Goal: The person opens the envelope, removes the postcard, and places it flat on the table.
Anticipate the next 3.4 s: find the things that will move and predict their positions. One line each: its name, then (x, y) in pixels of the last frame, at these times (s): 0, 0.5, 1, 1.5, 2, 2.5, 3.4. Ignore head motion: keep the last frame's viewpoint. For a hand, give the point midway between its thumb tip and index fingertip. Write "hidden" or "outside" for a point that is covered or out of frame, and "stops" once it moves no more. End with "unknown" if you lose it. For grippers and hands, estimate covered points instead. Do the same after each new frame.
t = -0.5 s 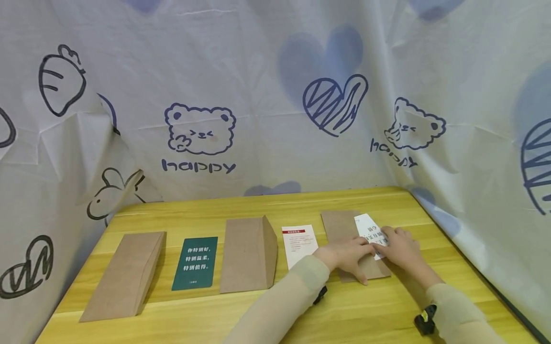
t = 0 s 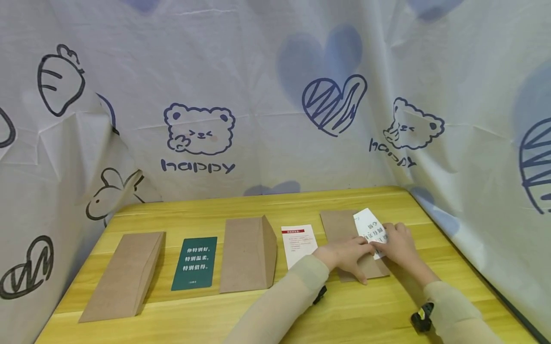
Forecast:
white postcard with dark Chinese text: (372, 233) (377, 230) (389, 229) (398, 231) (404, 235) (405, 238) (403, 240)
left hand: (365, 263) (364, 264) (365, 265) (365, 265) (364, 265) (372, 265) (341, 249)
right hand: (371, 232) (380, 227) (392, 227) (400, 230) (405, 234) (407, 240) (404, 231)

